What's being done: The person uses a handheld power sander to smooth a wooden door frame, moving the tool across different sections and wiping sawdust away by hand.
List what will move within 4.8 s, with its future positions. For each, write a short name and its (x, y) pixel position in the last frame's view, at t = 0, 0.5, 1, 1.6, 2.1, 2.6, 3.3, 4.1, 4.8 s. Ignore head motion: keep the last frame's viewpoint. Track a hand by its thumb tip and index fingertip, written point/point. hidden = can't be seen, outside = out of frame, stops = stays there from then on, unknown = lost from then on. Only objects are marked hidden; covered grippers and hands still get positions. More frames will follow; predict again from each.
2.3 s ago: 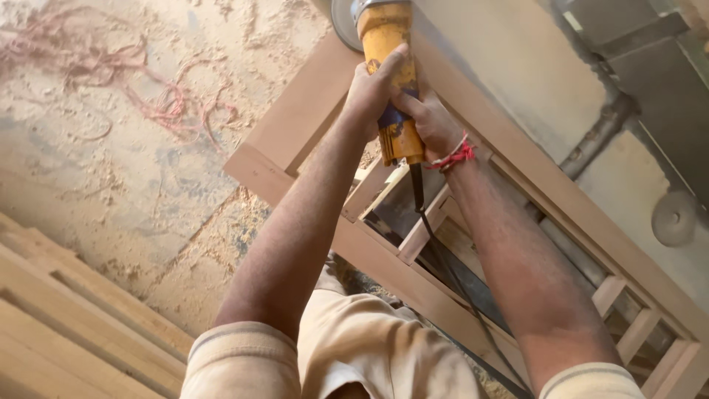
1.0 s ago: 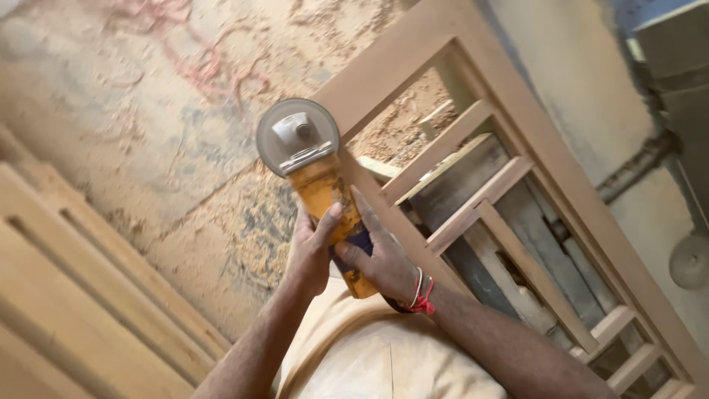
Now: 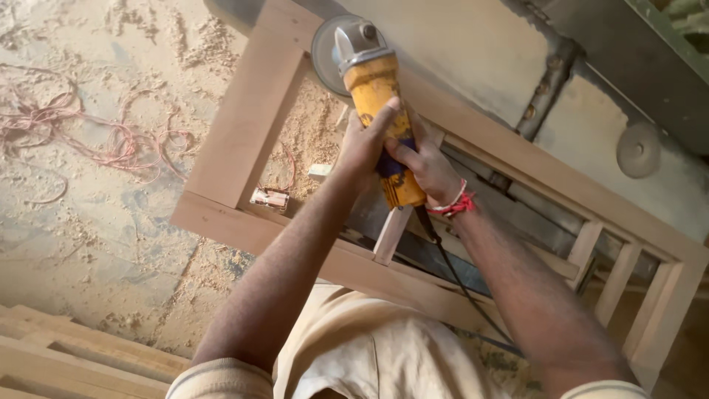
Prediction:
yellow handheld disc sander: (374, 94) (448, 154) (520, 192) (615, 226) (675, 277) (670, 318) outside (541, 385) (365, 308)
left hand: (392, 104)/(392, 105) (467, 167)/(453, 162) (545, 209)/(519, 199) (639, 246)/(603, 232) (700, 301)/(653, 281) (699, 345)/(647, 321) outside outside/(540, 389) (381, 345)/(372, 305)
right hand: (389, 140)/(393, 104) (458, 198)/(463, 160) (529, 236)/(530, 201) (622, 267)/(619, 236) (684, 316)/(673, 291) (666, 354)/(661, 333) outside outside/(536, 397) (358, 373)/(378, 312)

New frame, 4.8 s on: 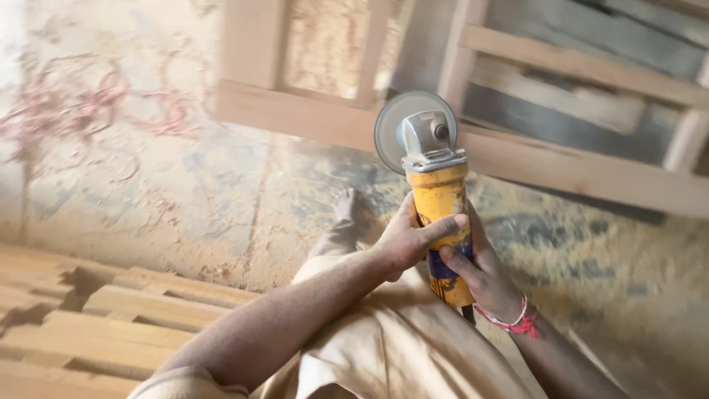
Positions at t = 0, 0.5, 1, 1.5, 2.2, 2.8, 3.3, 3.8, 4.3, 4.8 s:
yellow handheld disc sander: (439, 195) (200, 172) (333, 103) outside (389, 111) (456, 95) (449, 39) outside (487, 7) (441, 104)
left hand: (459, 219)/(446, 194) (216, 191)/(241, 180) (350, 110)/(352, 109) (383, 79)/(318, 24) (412, 140)/(411, 137) (492, 109)/(466, 103) (483, 40)/(457, 39) outside/(431, 7) (525, 16)/(492, 24) (478, 111)/(449, 107)
right hand: (444, 248)/(453, 199) (232, 224)/(242, 173) (359, 161)/(354, 89) outside (420, 176)/(420, 107) (479, 163)/(494, 85) (468, 107)/(470, 58) (441, 54)/outside (499, 83)/(513, 30) (469, 160)/(461, 106)

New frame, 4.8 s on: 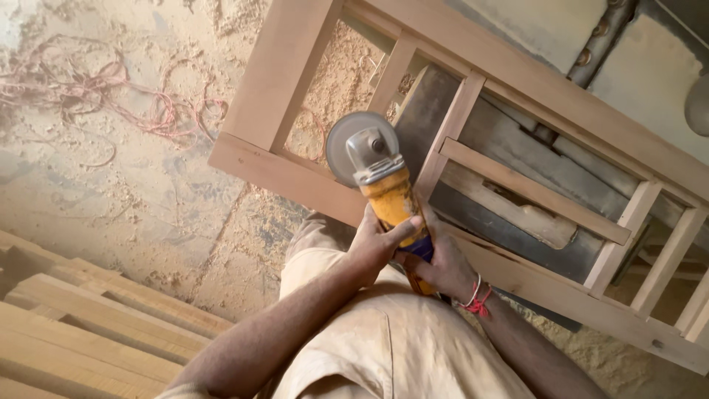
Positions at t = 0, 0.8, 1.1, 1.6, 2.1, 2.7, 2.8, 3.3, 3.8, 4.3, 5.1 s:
yellow handheld disc sander: (390, 199) (437, 139) (494, 174) (477, 203) (459, 245) (549, 254) (565, 262) (628, 286) (654, 253) (625, 301) (638, 271)
left hand: (415, 221)/(398, 201) (464, 166)/(440, 149) (520, 206)/(493, 186) (508, 232)/(484, 206) (492, 271)/(467, 244) (577, 288)/(543, 255) (593, 296)/(559, 259) (661, 323)/(627, 284) (687, 287)/(657, 262) (649, 335)/(627, 312) (660, 305)/(628, 273)
right hand: (398, 256)/(406, 207) (435, 204)/(471, 143) (485, 235)/(512, 186) (480, 264)/(503, 206) (468, 303)/(490, 241) (541, 310)/(569, 262) (558, 317)/(585, 268) (613, 334)/(642, 295) (640, 299)/(673, 258) (618, 352)/(645, 302) (621, 319)/(662, 280)

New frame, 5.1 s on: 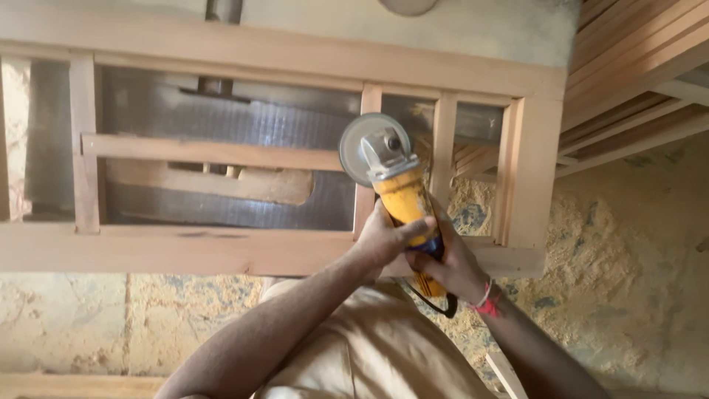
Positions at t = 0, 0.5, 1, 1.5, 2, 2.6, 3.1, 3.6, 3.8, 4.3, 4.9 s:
yellow handheld disc sander: (402, 197) (436, 164) (489, 191) (483, 247) (450, 243) (402, 222) (459, 190) (456, 219) (373, 225) (208, 198) (192, 243)
left hand: (432, 221)/(411, 200) (465, 187)/(438, 167) (518, 219)/(484, 196) (514, 280)/(482, 249) (478, 275)/(453, 244) (417, 300)/(399, 234) (396, 315)/(379, 286) (207, 182)/(123, 140) (261, 238)/(192, 183) (240, 309)/(250, 266) (205, 266)/(215, 240)
right hand: (411, 257)/(426, 192) (441, 223)/(459, 159) (483, 246)/(507, 191) (484, 304)/(503, 247) (449, 301)/(474, 240) (392, 257)/(401, 225) (421, 262)/(432, 220) (417, 279)/(437, 232) (350, 283)/(366, 237) (198, 262)/(215, 212) (216, 305)/(217, 227)

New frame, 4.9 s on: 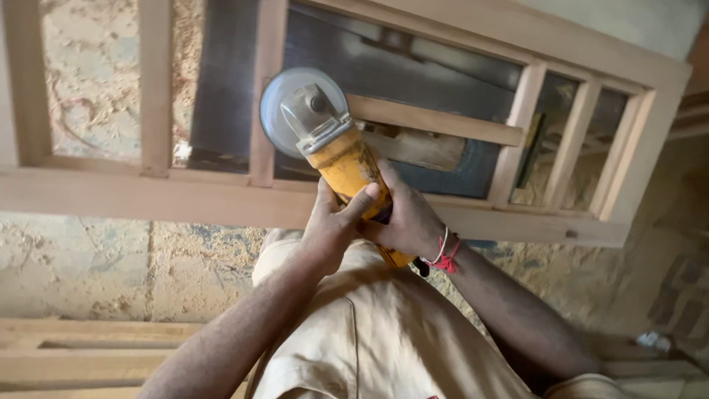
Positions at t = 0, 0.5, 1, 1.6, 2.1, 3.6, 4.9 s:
yellow handheld disc sander: (343, 164) (509, 182) (656, 206) (656, 262) (657, 313) (606, 224) outside
wooden door frame with slats: (388, 113) (388, 113) (388, 27) outside outside outside (242, 17)
left hand: (371, 188)/(354, 167) (535, 213)/(496, 187) (465, 192)/(468, 146) (479, 17)/outside outside (306, 107)/(294, 90) outside
right hand: (358, 229)/(368, 154) (490, 235)/(511, 184) (604, 241)/(640, 213) (671, 231)/(707, 221) (674, 280)/outside (541, 244)/(601, 228) (18, 16)/outside

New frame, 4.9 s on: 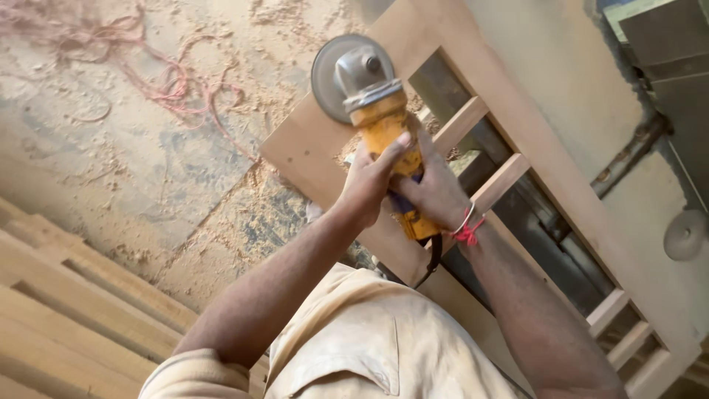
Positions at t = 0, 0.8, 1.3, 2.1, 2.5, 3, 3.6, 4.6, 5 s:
yellow handheld disc sander: (384, 129) (474, 89) (368, 153) (418, 82) (475, 101) (533, 197) (472, 91) (374, 266) (487, 360)
left hand: (403, 140)/(402, 130) (501, 94)/(494, 104) (390, 163)/(382, 150) (436, 85)/(438, 91) (498, 110)/(496, 117) (563, 211)/(548, 212) (495, 103)/(487, 111) (392, 291)/(385, 262) (505, 393)/(482, 352)
right hand: (390, 180)/(409, 113) (473, 124)/(477, 104) (378, 203)/(391, 149) (422, 124)/(435, 87) (474, 140)/(488, 107) (528, 235)/(543, 205) (468, 134)/(475, 104) (374, 319)/(388, 277) outside/(488, 367)

